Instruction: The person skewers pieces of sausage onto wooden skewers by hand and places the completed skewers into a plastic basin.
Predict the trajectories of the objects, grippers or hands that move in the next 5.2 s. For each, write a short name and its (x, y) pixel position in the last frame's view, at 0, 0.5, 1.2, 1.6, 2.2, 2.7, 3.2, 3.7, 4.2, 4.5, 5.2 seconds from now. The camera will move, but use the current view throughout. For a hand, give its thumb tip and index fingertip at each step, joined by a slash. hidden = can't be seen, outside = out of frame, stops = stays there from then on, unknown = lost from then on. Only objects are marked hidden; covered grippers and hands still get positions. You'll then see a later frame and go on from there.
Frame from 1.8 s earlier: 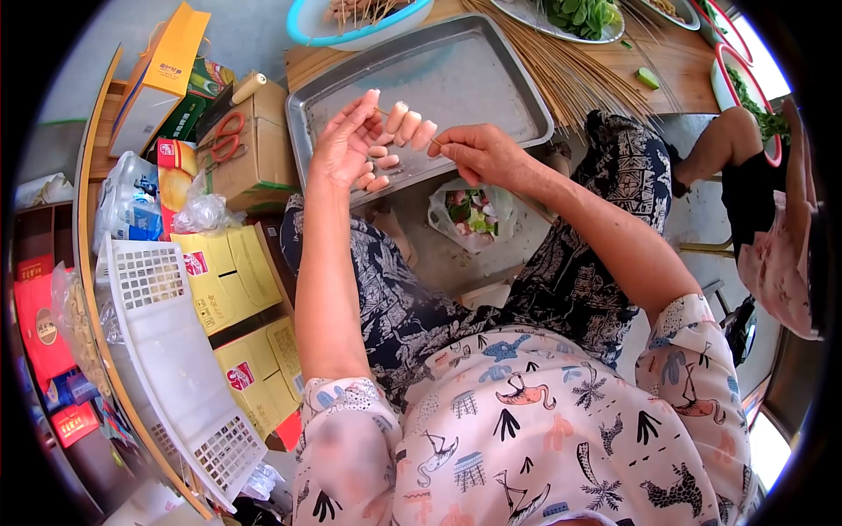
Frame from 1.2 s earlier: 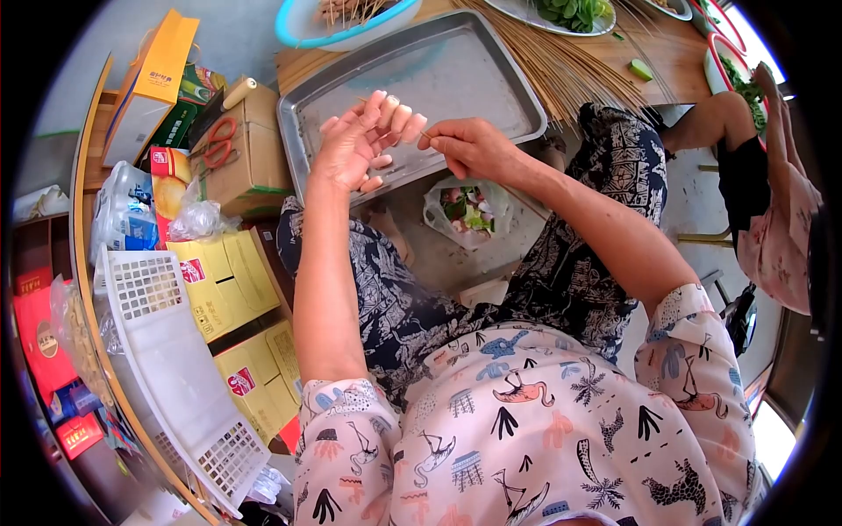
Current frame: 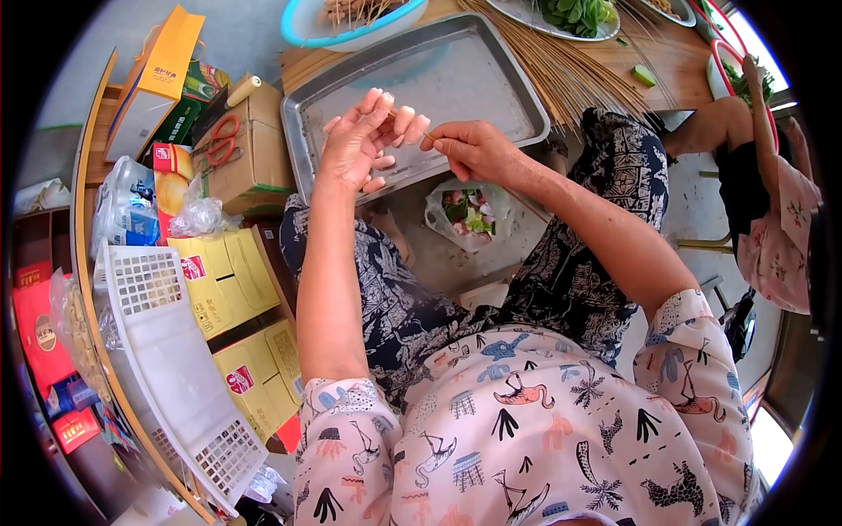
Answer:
wooden skewer with sausage pieces: (417, 130) (418, 129) (420, 124) (414, 118) (447, 67) (457, 46) outside outside (337, 6) stops
pink sausage piece: (371, 100) (373, 100) (378, 93) (379, 88) (457, 12) outside outside outside hidden hidden hidden
left hand: (385, 107)/(388, 102) (401, 115)/(395, 100) (419, 126)/(407, 109) (409, 116)/(399, 95) (495, 185)/(495, 179) (513, 184)/(510, 174) (361, 39)/(365, 35) (371, 4)/(373, 3) (334, 88)/(342, 93) (322, 142)/(328, 137) (356, 145)/(358, 136)
right hand: (438, 145)/(430, 154) (437, 141)/(427, 149) (440, 141)/(432, 152) (440, 138)/(436, 150) (470, 81)/(454, 83) (496, 66)/(474, 63) (511, 88)/(490, 86) (519, 84)/(501, 88) (489, 109)/(473, 116) (480, 120)/(466, 125) (611, 97)/(607, 98)

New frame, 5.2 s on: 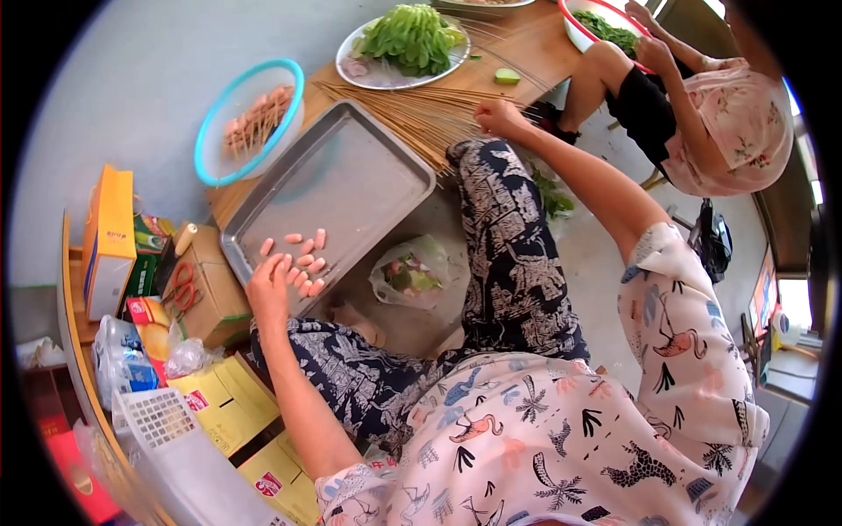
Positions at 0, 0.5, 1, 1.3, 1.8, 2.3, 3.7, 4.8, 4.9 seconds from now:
wooden skewer: hidden hidden hidden (463, 95) (471, 121) (436, 151) (355, 201) (329, 260) (328, 261)
left hand: (281, 265)/(281, 257) (290, 258)/(290, 250) (292, 258)/(291, 249) (292, 260)/(291, 255) (291, 263)/(289, 256) (281, 223)/(289, 207) (318, 262)/(312, 260) (256, 255)/(258, 244) (254, 255)/(257, 244)
right hand: (478, 118)/(476, 121) (477, 106)/(478, 107) (473, 101)/(470, 101) (475, 100)/(471, 101) (508, 128)/(510, 130) (513, 165)/(514, 163) (359, 209)/(350, 217) (336, 262)/(330, 272) (336, 263)/(330, 273)

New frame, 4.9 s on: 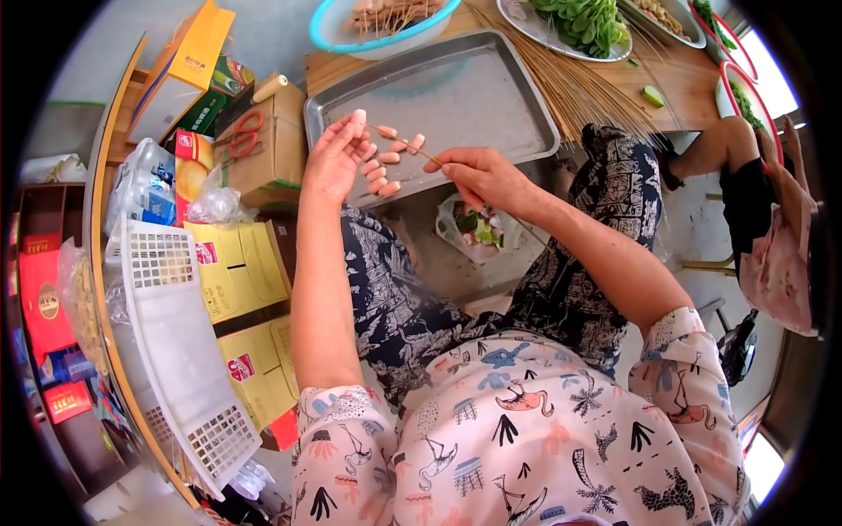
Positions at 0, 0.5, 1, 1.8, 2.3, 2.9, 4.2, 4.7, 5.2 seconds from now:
wooden skewer: (438, 163) (440, 165) (438, 167) (436, 161) (462, 113) (474, 123) (435, 161) stops
pink sausage piece: (358, 121) (362, 120) (364, 119) (394, 128) (446, 89) (454, 98) (413, 143) stops
pink sausage piece: hidden hidden hidden hidden hidden (417, 134) (354, 112) stops
left hand: (351, 124)/(357, 116) (355, 124)/(359, 115) (359, 124)/(356, 118) (392, 128)/(385, 121) (406, 133)/(407, 129) (418, 132)/(407, 128) (344, 115)/(350, 113) stops
right hand: (448, 169)/(433, 176) (448, 170)/(433, 177) (448, 172)/(432, 180) (434, 161)/(419, 165) (466, 116)/(450, 123) (476, 126)/(461, 135) (445, 166)/(434, 178) unknown

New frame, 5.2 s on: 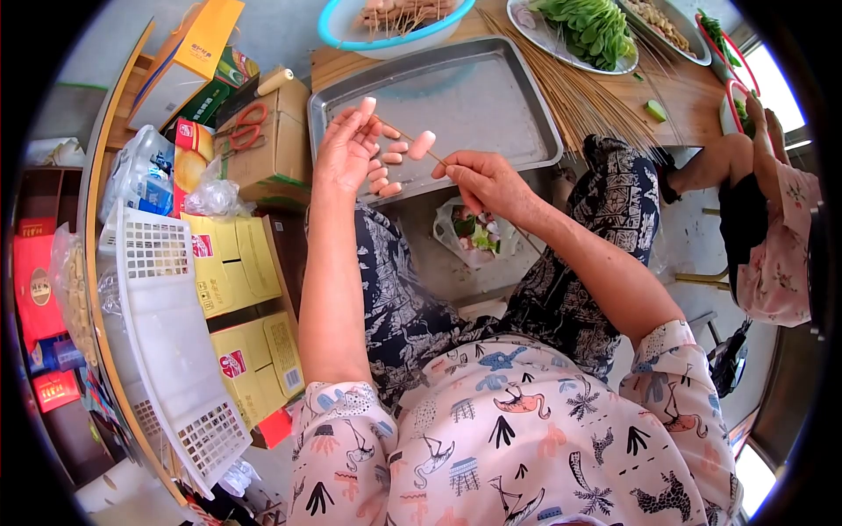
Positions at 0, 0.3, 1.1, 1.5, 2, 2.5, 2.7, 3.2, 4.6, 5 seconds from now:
wooden skewer: (443, 164) (444, 165) (442, 161) (438, 156) (444, 153) (448, 153) (448, 154) (461, 151) (471, 148) (461, 151)
pink sausage piece: (421, 145) (421, 145) (418, 139) (417, 134) (424, 132) (427, 131) (427, 131) (439, 125) (452, 122) (440, 128)
pink sausage piece: (367, 109) (367, 110) (392, 117) (406, 122) (411, 122) (415, 120) (414, 121) (426, 113) (440, 112) (428, 118)
pink sausage piece: (340, 192) (340, 192) (340, 192) (340, 192) (340, 192) (340, 192) (340, 192) (340, 192) hidden (354, 141)
left hand: (357, 114)/(356, 109) (359, 115)/(358, 108) (390, 119)/(383, 114) (400, 123)/(393, 112) (382, 123)/(389, 120) (379, 127)/(387, 120) (380, 127)/(387, 120) (100, 257)/(94, 250) (346, 188)/(338, 189) (349, 139)/(349, 138)
right hand: (451, 170)/(439, 180) (450, 170)/(439, 180) (445, 164)/(434, 173) (442, 160)/(431, 168) (449, 158)/(437, 166) (454, 157)/(441, 164) (454, 158)/(441, 166) (466, 155)/(451, 162) (476, 152)/(463, 159) (468, 157)/(456, 168)

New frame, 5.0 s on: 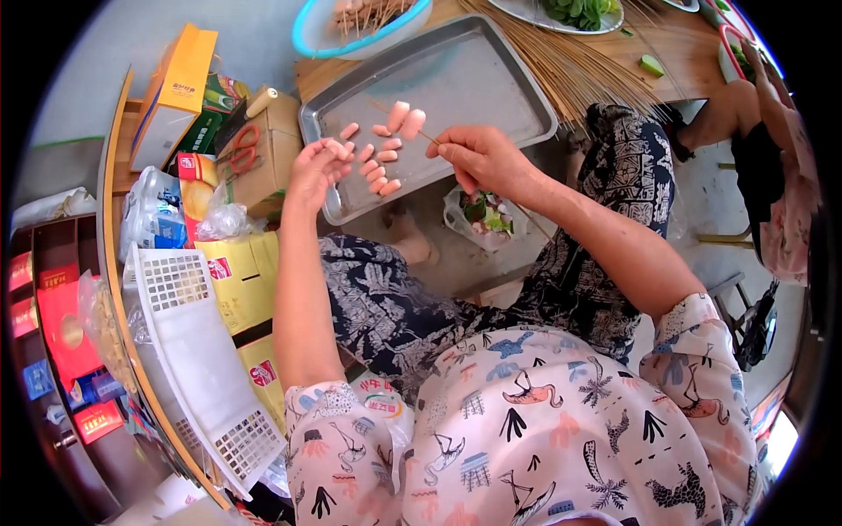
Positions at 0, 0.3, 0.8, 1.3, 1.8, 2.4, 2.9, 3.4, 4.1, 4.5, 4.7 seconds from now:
wooden skewer: (438, 145) (428, 159) (432, 161) (430, 164) (427, 164) (427, 164) (426, 165) (426, 166) (424, 162) (422, 157) (421, 154)
pink sausage piece: (412, 125) (399, 142) (404, 145) (404, 146) (402, 147) (402, 148) (400, 149) (401, 149) (399, 146) (398, 141) (396, 138)
pink sausage piece: (397, 117) (383, 136) (387, 139) (388, 140) (386, 143) (386, 142) (386, 143) (386, 143) (384, 139) (383, 133) (381, 130)
pink sausage piece: (338, 150) (324, 139) (347, 121) (349, 121) (349, 122) (349, 122) (350, 123) (351, 123) (360, 122) stops
left hand: (336, 147)/(337, 146) (316, 140)/(323, 127) (339, 128)/(343, 118) (341, 129)/(343, 119) (342, 131)/(344, 121) (340, 130)/(342, 123) (339, 130)/(342, 123) (342, 130)/(339, 124) (352, 128)/(346, 120) (361, 124)/(360, 120) (354, 117)/(365, 124)
right hand: (445, 149)/(437, 162) (437, 165)/(430, 178) (439, 168)/(431, 179) (437, 168)/(429, 178) (436, 169)/(429, 181) (436, 169)/(431, 181) (434, 170)/(428, 180) (434, 171)/(430, 183) (431, 168)/(426, 179) (428, 161)/(420, 169) (425, 158)/(418, 167)

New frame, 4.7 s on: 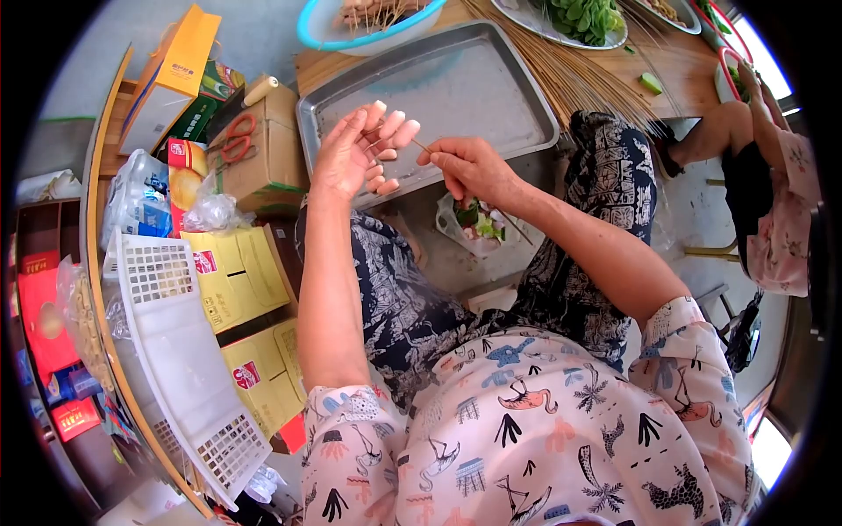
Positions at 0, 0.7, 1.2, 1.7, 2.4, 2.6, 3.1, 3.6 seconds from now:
wooden skewer: (430, 153) (427, 149) (425, 145) (426, 146) (430, 148) (432, 146) (438, 145) (450, 131)
pink sausage piece: (405, 134) (403, 131) (405, 126) (408, 129) (411, 130) (414, 129) (419, 126) (434, 113)
pink sausage piece: (391, 125) (390, 120) (392, 116) (396, 121) (399, 122) (401, 121) (407, 118) (423, 105)
pink sausage piece: (375, 114) (378, 112) (380, 107) (379, 109) (387, 113) (389, 111) (394, 108) (411, 97)
left hand: (365, 110)/(374, 118) (382, 111)/(393, 114) (385, 110)/(392, 110) (384, 106)/(394, 111) (389, 107)/(398, 112) (390, 107)/(400, 110) (388, 107)/(400, 112) (374, 175)/(376, 170)
right hand: (434, 156)/(424, 165) (431, 153)/(421, 162) (430, 149)/(418, 157) (430, 150)/(421, 159) (436, 151)/(424, 159) (437, 150)/(425, 158) (442, 145)/(429, 153) (453, 135)/(440, 145)

